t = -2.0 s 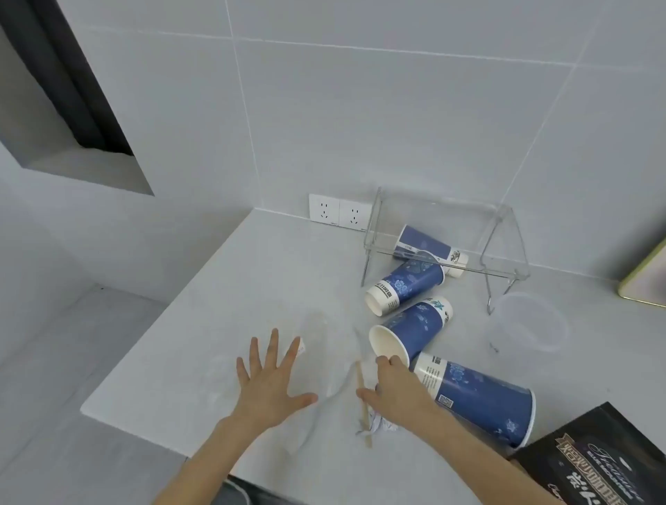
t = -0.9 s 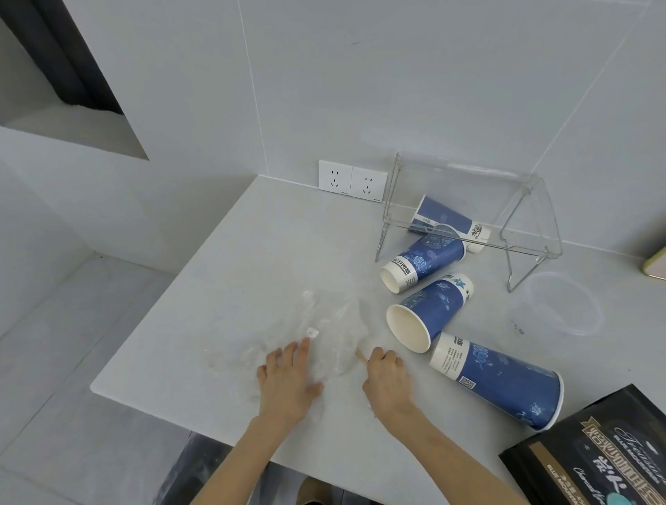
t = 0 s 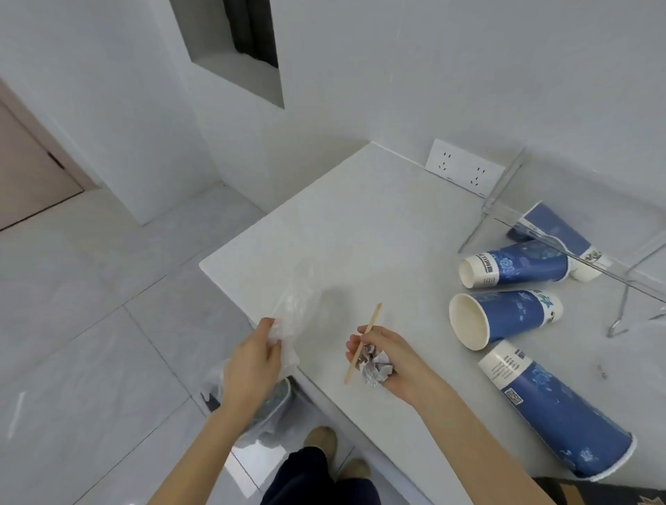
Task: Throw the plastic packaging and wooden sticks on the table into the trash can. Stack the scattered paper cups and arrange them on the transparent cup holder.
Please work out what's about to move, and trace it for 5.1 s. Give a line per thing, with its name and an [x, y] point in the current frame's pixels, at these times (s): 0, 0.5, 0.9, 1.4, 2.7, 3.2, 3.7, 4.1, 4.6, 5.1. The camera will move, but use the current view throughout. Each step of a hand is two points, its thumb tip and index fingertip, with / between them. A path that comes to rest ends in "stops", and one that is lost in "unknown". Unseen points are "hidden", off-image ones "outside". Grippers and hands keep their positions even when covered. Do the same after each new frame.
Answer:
clear plastic packaging bag: [279, 333] [203, 355] [191, 388] [225, 424] [248, 394] [255, 391] stops
wooden stick with crumpled wrapper: [369, 357] [267, 368] [222, 370] [233, 383] hidden hidden hidden hidden hidden hidden
blue paper cup: [559, 413] [559, 413] [559, 413] [559, 413] [559, 413] [559, 413] [559, 413] [559, 413] [559, 413] [527, 401]
left hand: [271, 335]/[275, 316] [178, 368]/[178, 365] [171, 367]/[172, 370] [207, 382]/[207, 393] [208, 387]/[200, 376] [173, 364]/[166, 341] [172, 333]/[167, 302] [248, 313]/[245, 272] [403, 320]/[399, 272] [478, 335]/[486, 287]
right hand: [359, 335]/[357, 332] [252, 349]/[247, 343] [214, 350]/[211, 349] [227, 378]/[226, 376] [221, 383]/[231, 366] [181, 369]/[192, 340] [179, 334]/[189, 297] [270, 315]/[283, 276] [430, 319]/[440, 278] [515, 384]/[524, 337]

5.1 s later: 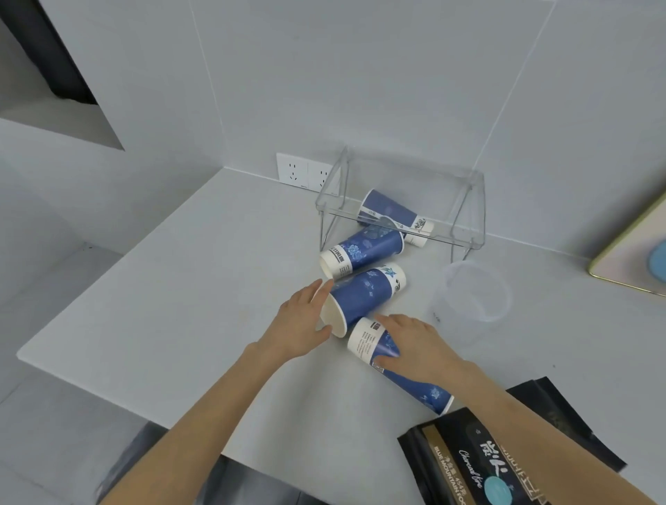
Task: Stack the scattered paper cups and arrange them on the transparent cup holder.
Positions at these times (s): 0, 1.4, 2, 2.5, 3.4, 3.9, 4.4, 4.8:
blue paper cup: [363, 296] [301, 296] [303, 307] [302, 308] [300, 307] [303, 307] [337, 221] [358, 147]
blue paper cup: [401, 364] [364, 238] [329, 236] [303, 272] [300, 280] [303, 273] [337, 180] [361, 102]
left hand: [333, 322]/[331, 276] [266, 244]/[281, 249] [260, 247]/[273, 255] [257, 249]/[275, 257] [266, 291]/[277, 275] [272, 273]/[277, 263] [325, 185]/[318, 152] [351, 109]/[346, 78]
right hand: [371, 355]/[373, 310] [329, 249]/[302, 208] [276, 254]/[245, 235] [292, 254]/[297, 212] [303, 291]/[300, 268] [324, 289]/[318, 279] [360, 175]/[351, 170] [386, 104]/[378, 95]

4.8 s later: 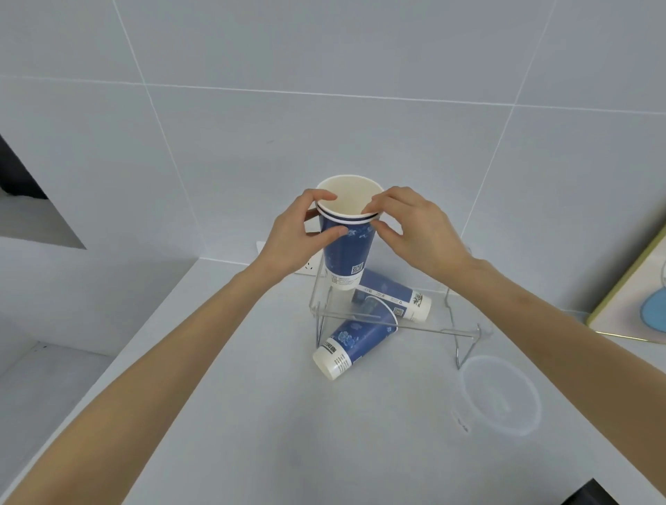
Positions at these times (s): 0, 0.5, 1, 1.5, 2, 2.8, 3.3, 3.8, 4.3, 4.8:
blue paper cup: [348, 246] [347, 225] stops
blue paper cup: [349, 209] [348, 193] stops
blue paper cup: [357, 337] [357, 337] [357, 337] [357, 337] [357, 337] [357, 337] [367, 323] [368, 327] [365, 354] [339, 402]
blue paper cup: [390, 296] [390, 296] [390, 296] [390, 296] [390, 296] [390, 296] [390, 296] [386, 294] [383, 319] [386, 370]
left hand: [343, 225]/[333, 195] [343, 205]/[333, 180] [341, 201]/[327, 168] [332, 245]/[318, 201] [330, 343]/[328, 299] [359, 368]/[354, 321] [364, 366]/[370, 315] [358, 387]/[360, 328] [357, 398]/[362, 340] [337, 438]/[325, 376]
right hand: [378, 218]/[367, 208] [371, 199]/[364, 193] [367, 204]/[355, 179] [370, 254]/[366, 213] [386, 361]/[382, 321] [393, 346]/[405, 311] [418, 331]/[422, 291] [413, 323]/[418, 297] [404, 359]/[420, 331] [392, 417]/[420, 394]

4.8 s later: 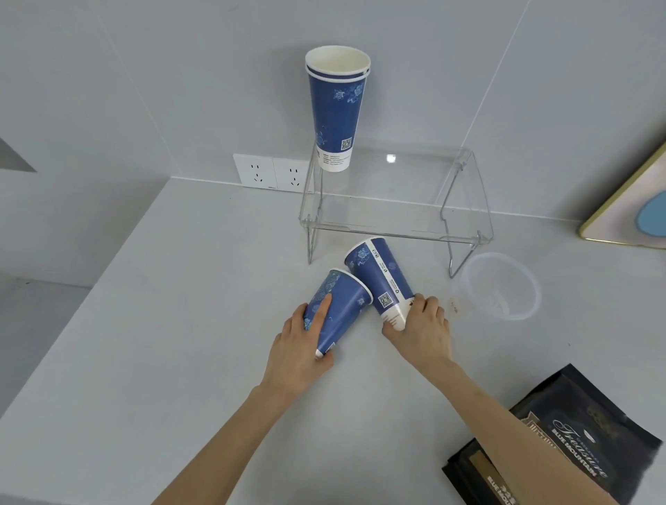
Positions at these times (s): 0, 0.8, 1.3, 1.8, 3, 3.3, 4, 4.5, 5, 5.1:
blue paper cup: [335, 310] [302, 321] [306, 316] [305, 324] [325, 276] [342, 204] [335, 156] [333, 154] stops
blue paper cup: [382, 280] [384, 247] [342, 223] [314, 279] [321, 235] [344, 155] [335, 107] stops
left hand: [334, 343]/[320, 288] [314, 346]/[277, 307] [316, 343]/[284, 303] [316, 355]/[280, 313] [308, 261]/[296, 219] [320, 185]/[315, 141] [320, 122]/[313, 95] [322, 129]/[301, 80] [371, 192]/[342, 125] [383, 211]/[361, 143]
right hand: [387, 323]/[415, 301] [353, 298]/[370, 272] [302, 289]/[329, 245] [307, 313]/[331, 258] [347, 248]/[333, 236] [369, 177]/[358, 159] [358, 118]/[347, 105] [357, 131]/[346, 97] [414, 189]/[405, 144] [434, 203]/[424, 159]

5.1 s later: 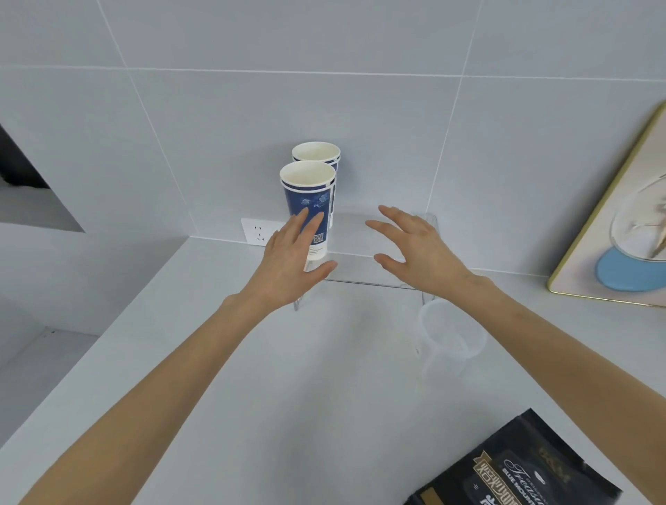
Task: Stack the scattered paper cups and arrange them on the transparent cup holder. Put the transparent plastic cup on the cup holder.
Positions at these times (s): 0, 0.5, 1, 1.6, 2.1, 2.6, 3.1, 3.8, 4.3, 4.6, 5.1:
transparent plastic cup: [448, 338] [448, 338] [445, 344] [441, 358] [419, 254] [387, 210] [370, 201] [362, 195] [363, 201] stops
left hand: [334, 259]/[318, 209] [431, 338]/[417, 283] [445, 357]/[436, 337] [431, 348]/[427, 333] [417, 260]/[409, 233] [402, 241]/[369, 197] [385, 230]/[358, 199] [376, 225]/[351, 194] [385, 245]/[365, 212] [399, 281]/[385, 244] [447, 370]/[428, 332]
right hand: [376, 253]/[368, 220] [455, 317]/[445, 281] [472, 357]/[457, 340] [474, 346]/[462, 340] [457, 252]/[443, 247] [410, 201]/[401, 198] [387, 188]/[378, 188] [378, 186]/[367, 177] [393, 218]/[387, 186] [421, 271]/[416, 233] [495, 367]/[491, 328]

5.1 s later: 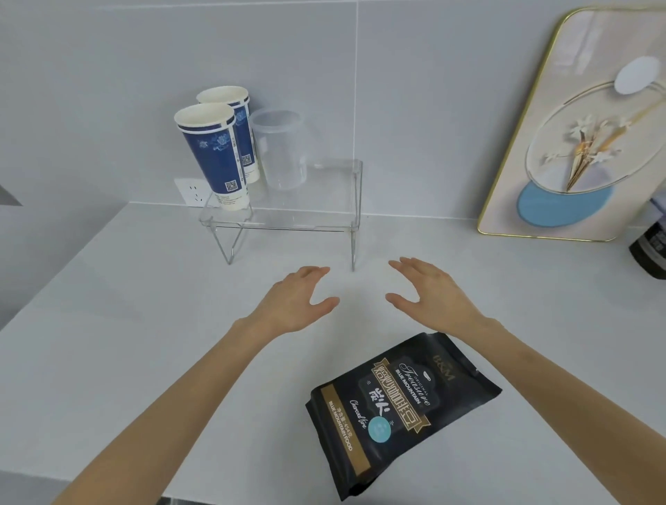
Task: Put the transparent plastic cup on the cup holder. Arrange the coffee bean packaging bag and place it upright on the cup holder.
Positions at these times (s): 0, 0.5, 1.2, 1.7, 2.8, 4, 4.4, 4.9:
black coffee bean bag: [395, 401] [397, 403] [391, 401] [375, 306] [356, 265] [324, 115] [326, 105] [331, 102]
left hand: [340, 298]/[331, 267] [388, 367]/[377, 340] [387, 357]/[382, 341] [356, 271]/[353, 262] [325, 260]/[322, 257] [287, 93]/[285, 95] [294, 86]/[292, 89] [302, 88]/[301, 89]
right hand: [389, 293]/[392, 260] [443, 337]/[439, 326] [426, 310]/[424, 307] [357, 222]/[351, 221] [379, 257]/[385, 261] [354, 102]/[351, 107] [352, 99]/[349, 107] [354, 95]/[350, 103]

